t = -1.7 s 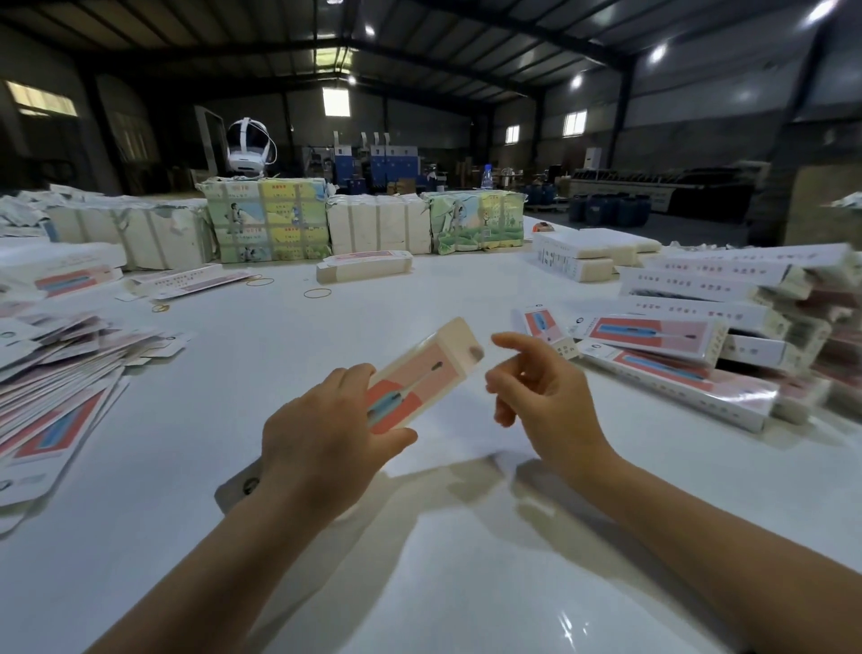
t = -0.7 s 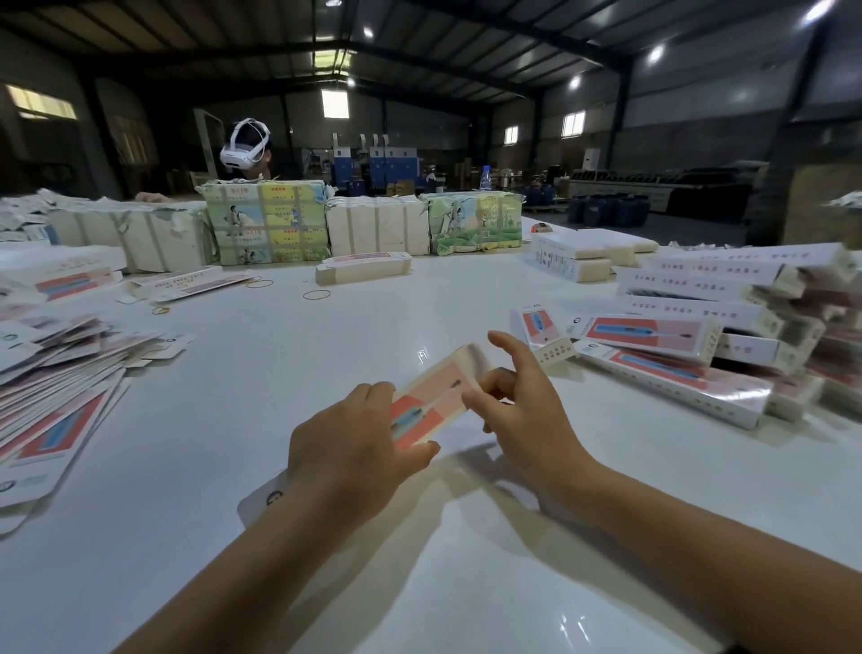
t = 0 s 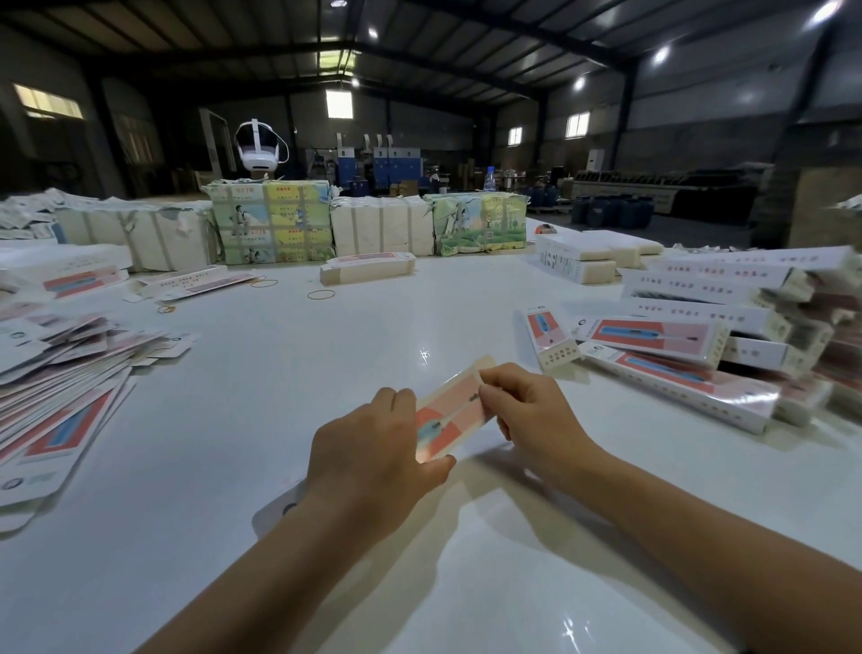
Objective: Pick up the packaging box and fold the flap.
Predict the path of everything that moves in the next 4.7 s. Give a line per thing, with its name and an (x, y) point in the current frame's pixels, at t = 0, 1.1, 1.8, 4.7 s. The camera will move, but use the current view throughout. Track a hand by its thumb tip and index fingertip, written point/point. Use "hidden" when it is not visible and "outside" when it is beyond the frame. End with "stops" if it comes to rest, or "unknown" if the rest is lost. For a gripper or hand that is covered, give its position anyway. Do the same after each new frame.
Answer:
pink and white toothbrush box: (404, 436) (397, 429) (386, 435) hidden
left hand: (459, 444)/(413, 388) (460, 439)/(415, 373) (424, 468)/(384, 414) unknown
right hand: (477, 386)/(459, 387) (485, 360)/(465, 356) (439, 428)/(452, 340) unknown

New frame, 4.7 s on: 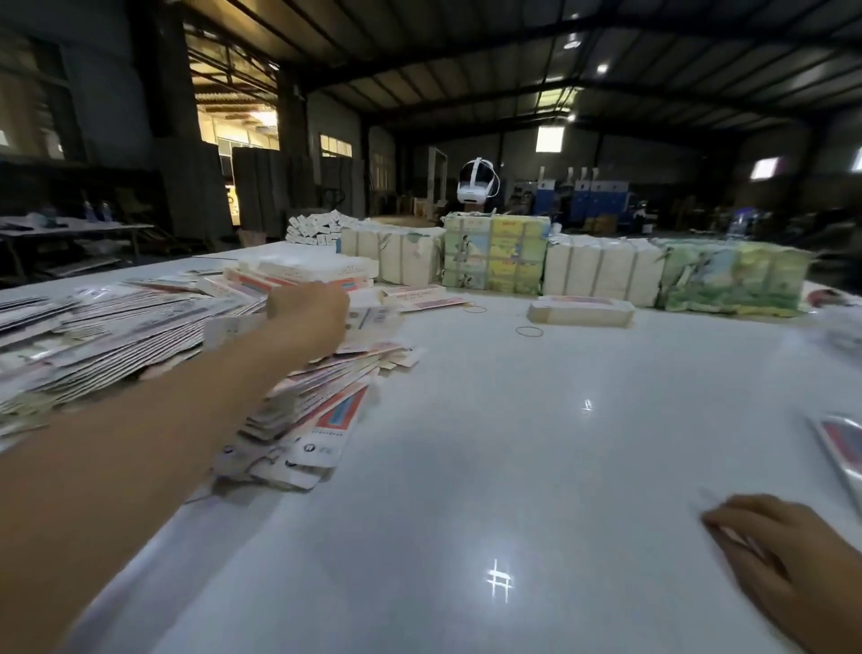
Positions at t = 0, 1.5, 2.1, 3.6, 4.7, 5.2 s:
pink and white toothbrush box: hidden (701, 571) (706, 589) (723, 569) (752, 578) (766, 582)

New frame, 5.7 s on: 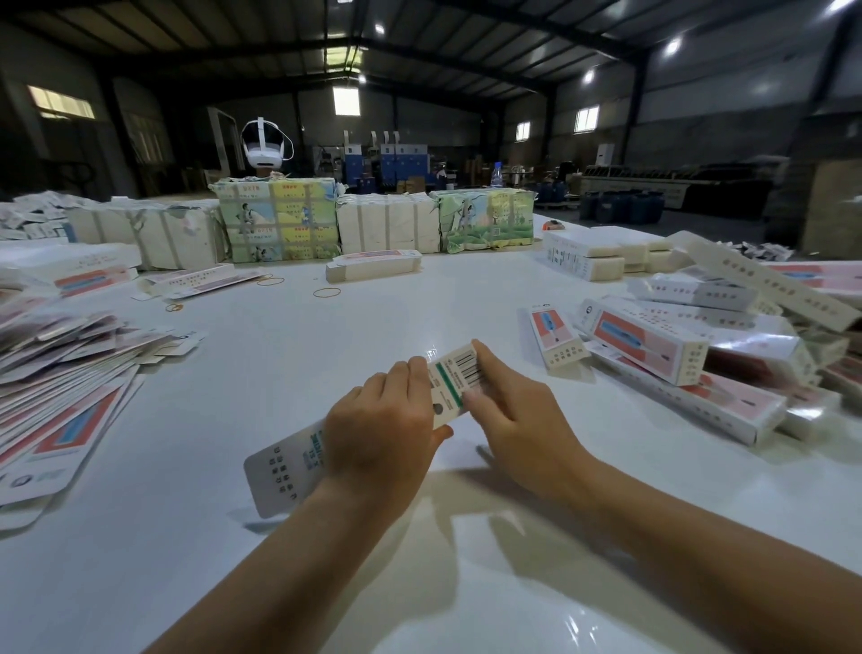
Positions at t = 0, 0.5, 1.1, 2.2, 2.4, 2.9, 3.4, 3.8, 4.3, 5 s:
pink and white toothbrush box: (374, 426) (489, 303) (729, 280) hidden hidden (677, 288) stops
pink and white toothbrush box: hidden hidden hidden outside outside (376, 347) (407, 408) (350, 429) (334, 429) (341, 443)
left hand: (439, 463)/(400, 389) (427, 430)/(410, 356) (441, 441)/(441, 431) outside outside (285, 328)/(308, 331) (346, 447)/(364, 427) (419, 447)/(387, 370) (407, 431)/(367, 389) (426, 441)/(379, 397)
right hand: (466, 379)/(449, 348) (509, 342)/(487, 285) (747, 268)/(744, 251) (424, 395)/(435, 419) (418, 394)/(435, 417) (458, 368)/(457, 341) (498, 396)/(486, 371) (440, 390)/(425, 365) (435, 389)/(457, 321) (435, 389)/(419, 351)

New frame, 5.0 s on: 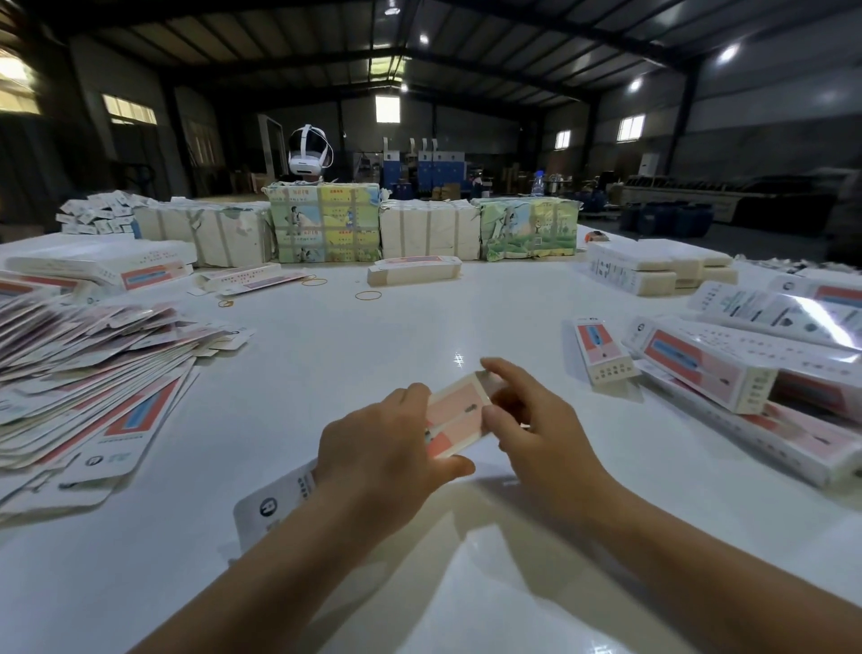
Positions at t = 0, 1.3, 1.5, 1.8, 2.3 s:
left hand: (476, 452)/(429, 404) (483, 425)/(426, 412) (479, 427)/(425, 402) (482, 431)/(432, 385) (452, 469)/(420, 399)
right hand: (486, 400)/(472, 360) (473, 394)/(472, 348) (490, 378)/(473, 364) (491, 391)/(474, 373) (500, 412)/(480, 379)

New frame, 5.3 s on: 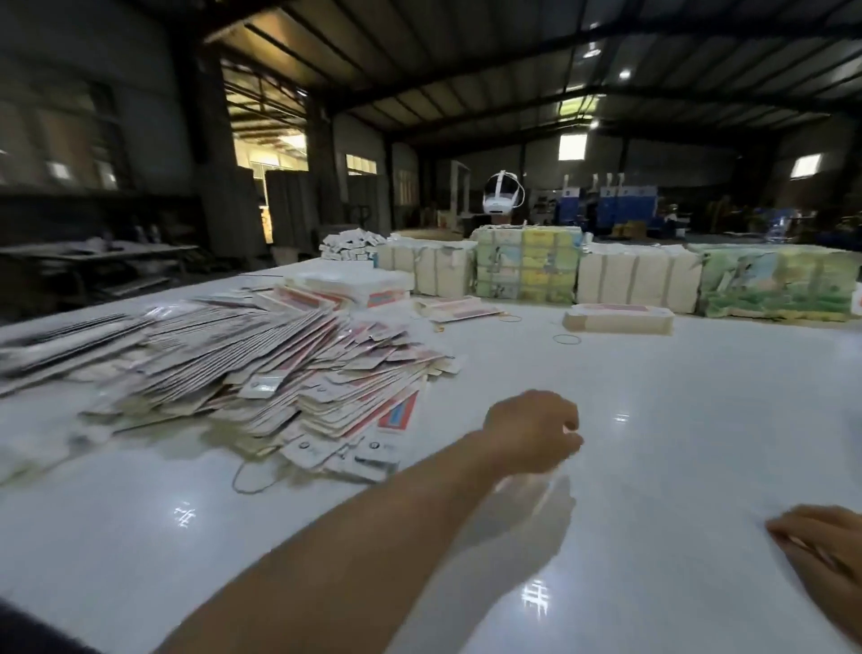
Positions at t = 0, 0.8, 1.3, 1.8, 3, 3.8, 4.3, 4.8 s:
pink and white toothbrush box: hidden hidden (765, 521) (774, 479) (653, 495) (674, 490) (681, 506) (684, 526)

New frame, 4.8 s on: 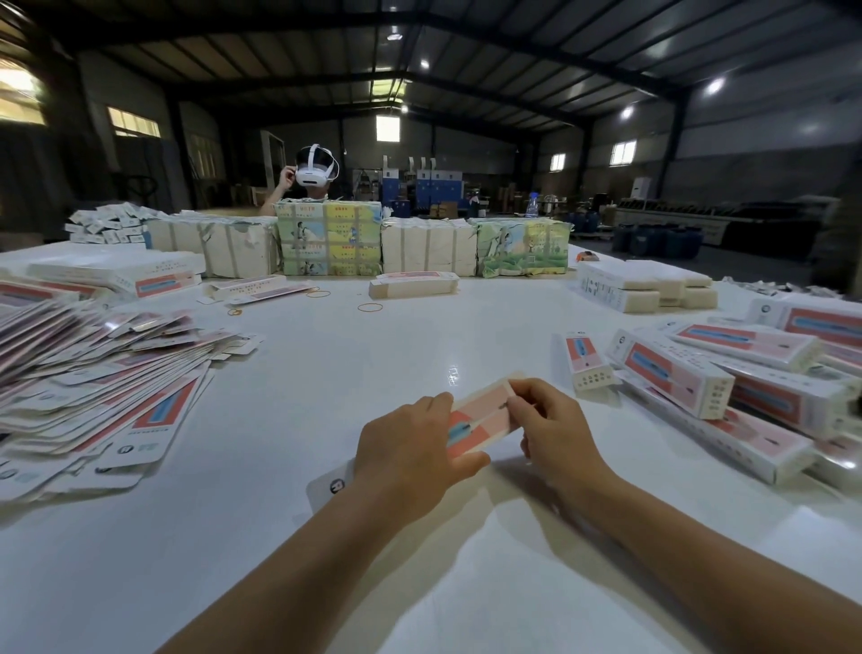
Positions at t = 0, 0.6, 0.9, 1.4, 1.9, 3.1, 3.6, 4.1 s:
pink and white toothbrush box: (431, 438) (446, 432) (420, 436) (426, 437) (416, 441) (411, 445) (580, 302) (849, 341)
left hand: (492, 445)/(454, 393) (496, 445)/(458, 407) (479, 437)/(445, 395) (483, 436)/(451, 373) (481, 430)/(444, 380) (459, 468)/(447, 424) unknown
right hand: (512, 390)/(492, 394) (501, 398)/(499, 388) (503, 383)/(480, 401) (506, 384)/(492, 385) (505, 409)/(476, 408) (462, 458)/(450, 382) (604, 316)/(605, 290) outside

